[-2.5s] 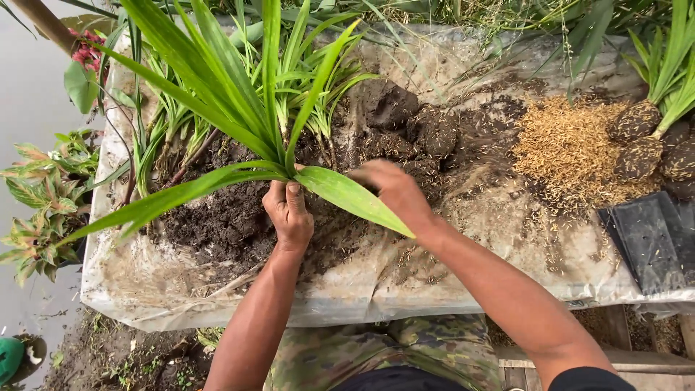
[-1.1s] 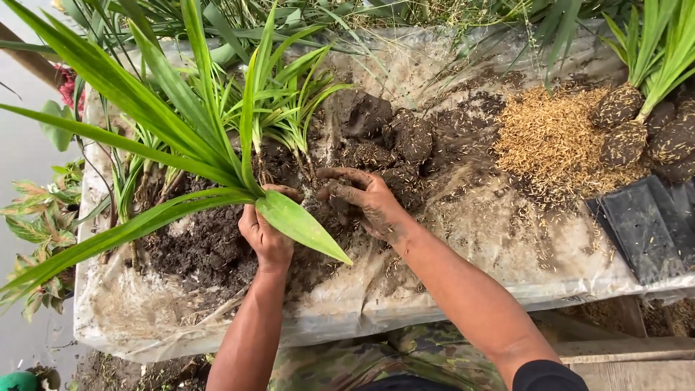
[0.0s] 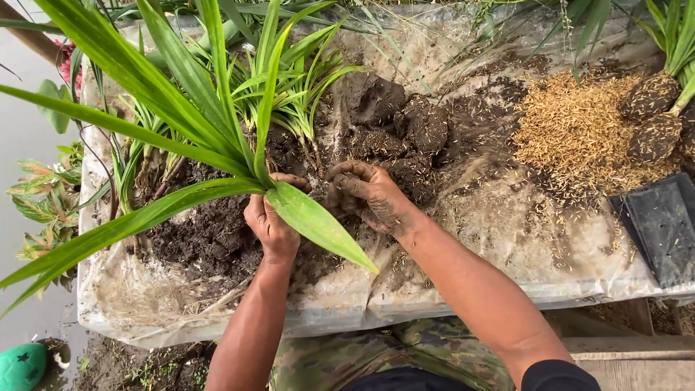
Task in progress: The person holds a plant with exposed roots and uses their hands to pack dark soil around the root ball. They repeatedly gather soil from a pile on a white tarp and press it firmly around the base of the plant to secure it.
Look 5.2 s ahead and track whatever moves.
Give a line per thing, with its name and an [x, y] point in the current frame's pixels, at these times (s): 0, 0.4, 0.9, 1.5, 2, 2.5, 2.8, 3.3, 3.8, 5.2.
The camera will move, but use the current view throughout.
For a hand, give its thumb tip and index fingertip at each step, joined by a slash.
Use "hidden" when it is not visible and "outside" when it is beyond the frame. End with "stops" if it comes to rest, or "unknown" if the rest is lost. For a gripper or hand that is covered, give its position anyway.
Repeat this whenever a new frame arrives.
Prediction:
large long-leaved plant with muddy root ball: [241, 161] [239, 158] [235, 152] [236, 154] [228, 158] [229, 150] [231, 150] [234, 159] [146, 207] hidden
dark soil clump flecked with husks: [378, 144] [378, 144] [378, 144] [378, 144] [378, 144] [378, 144] [378, 144] [382, 146] [386, 147] [397, 143]
left hand: [267, 191]/[293, 183] [266, 197]/[296, 184] [262, 196]/[274, 174] [289, 194]/[285, 179] [303, 188]/[290, 183] [302, 194]/[293, 187] [307, 196]/[294, 186] [315, 201]/[293, 187] [258, 227]/[228, 216] unknown
right hand: [330, 180]/[334, 172] [350, 162]/[351, 200] [326, 208]/[329, 171] [326, 199]/[318, 185] [305, 218]/[310, 177] [299, 235]/[302, 183] [313, 217]/[312, 182] [367, 169]/[370, 149] [380, 162]/[383, 139] [387, 163]/[374, 133]

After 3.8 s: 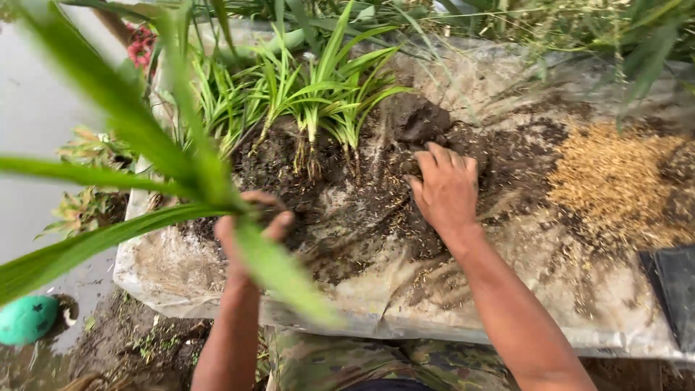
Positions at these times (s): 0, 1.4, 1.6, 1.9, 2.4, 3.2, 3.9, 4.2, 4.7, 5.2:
large long-leaved plant with muddy root ball: [201, 182] hidden [99, 235] [110, 226] [101, 224] [124, 227] [121, 230] [106, 235] [104, 225] [101, 221]
dark soil clump flecked with husks: [421, 165] [435, 159] [430, 156] [407, 186] [381, 194] [377, 206] [374, 190] [365, 188] [360, 198] [378, 219]
right hand: [412, 178]/[419, 157] [420, 181]/[412, 150] [414, 170]/[414, 141] [387, 197]/[397, 166] [384, 215]/[382, 186] [368, 228]/[368, 187] [378, 210]/[372, 185] [362, 208]/[367, 201] [352, 211]/[359, 173] [383, 245]/[366, 203]

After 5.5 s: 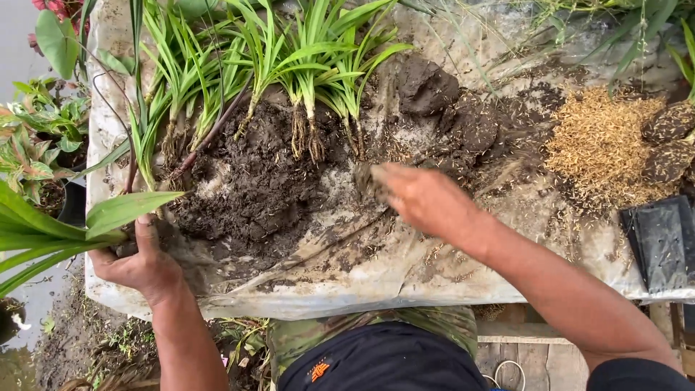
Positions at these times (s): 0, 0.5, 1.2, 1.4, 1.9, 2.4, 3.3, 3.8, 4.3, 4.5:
large long-leaved plant with muddy root ball: [57, 236] [67, 249] [60, 239] [60, 238] [58, 242] [64, 255] [54, 235] [56, 240] [65, 248] [64, 242]
dark soil clump flecked with husks: [372, 180] [373, 176] [366, 188] [381, 200] [379, 188] [355, 180] [366, 195] [369, 179] [355, 184] [358, 185]
left hand: [138, 221]/[105, 215] [146, 218]/[116, 226] [140, 219]/[113, 216] [142, 219]/[108, 216] [144, 221]/[124, 222] [143, 221]/[108, 229] [140, 218]/[112, 217] [146, 215]/[119, 215] [144, 219]/[117, 221] [146, 215]/[121, 223]
right hand: [398, 192]/[373, 169] [358, 193]/[365, 185] [370, 215]/[369, 165] [372, 224]/[359, 191] [391, 204]/[363, 182] [352, 192]/[358, 184] [369, 208]/[366, 182] [382, 195]/[369, 173] [359, 193]/[352, 173] [355, 201]/[356, 173]

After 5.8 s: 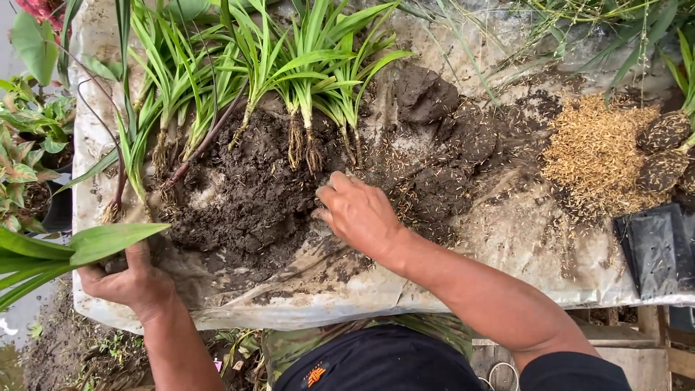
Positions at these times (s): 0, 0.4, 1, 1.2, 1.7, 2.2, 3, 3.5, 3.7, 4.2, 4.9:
large long-leaved plant with muddy root ball: [46, 258] [30, 255] [41, 257] [44, 257] [45, 254] [43, 252] [65, 257] [53, 256] [55, 255] [64, 253] [55, 247]
dark soil clump flecked with husks: [337, 204] [333, 209] [354, 208] [348, 210] stops
rounded dark mud lump: [471, 135] [471, 135] [471, 135] [471, 135] [480, 133] [396, 184] [385, 196] [385, 204] [385, 202] [379, 192] [381, 173]
left hand: [132, 237]/[90, 238] [129, 232]/[111, 242] [126, 235]/[87, 228] [127, 233]/[90, 230] [127, 229]/[97, 230] [127, 231]/[102, 233] [141, 228]/[108, 240] [136, 233]/[96, 232] [135, 229]/[112, 238] [142, 225]/[121, 233] [136, 234]/[113, 243]
right hand: [319, 213]/[328, 200] [330, 236]/[320, 186] [368, 223]/[348, 190] [378, 221]/[331, 200] [454, 139]/[494, 104] [392, 206]/[387, 158] [370, 201]/[390, 193] [381, 221]/[378, 181] [394, 203]/[382, 190] [365, 206]/[353, 175] [375, 199]/[370, 164]

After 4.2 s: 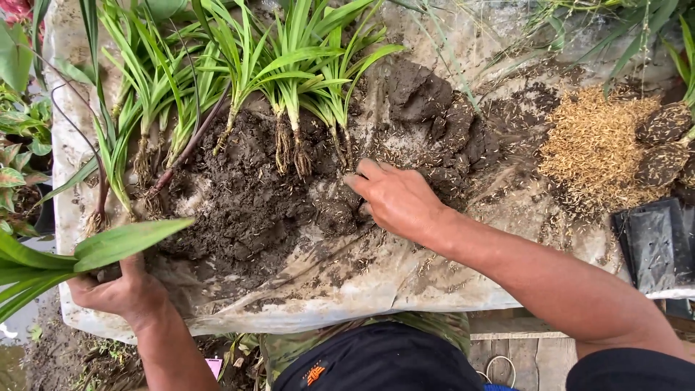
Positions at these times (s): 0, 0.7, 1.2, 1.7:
rounded dark mud lump: [371, 193] [372, 176] [359, 188] [357, 186]
right hand: [357, 208]/[344, 176] [365, 203]/[360, 167] [361, 199]/[343, 178] [336, 192]/[350, 173]

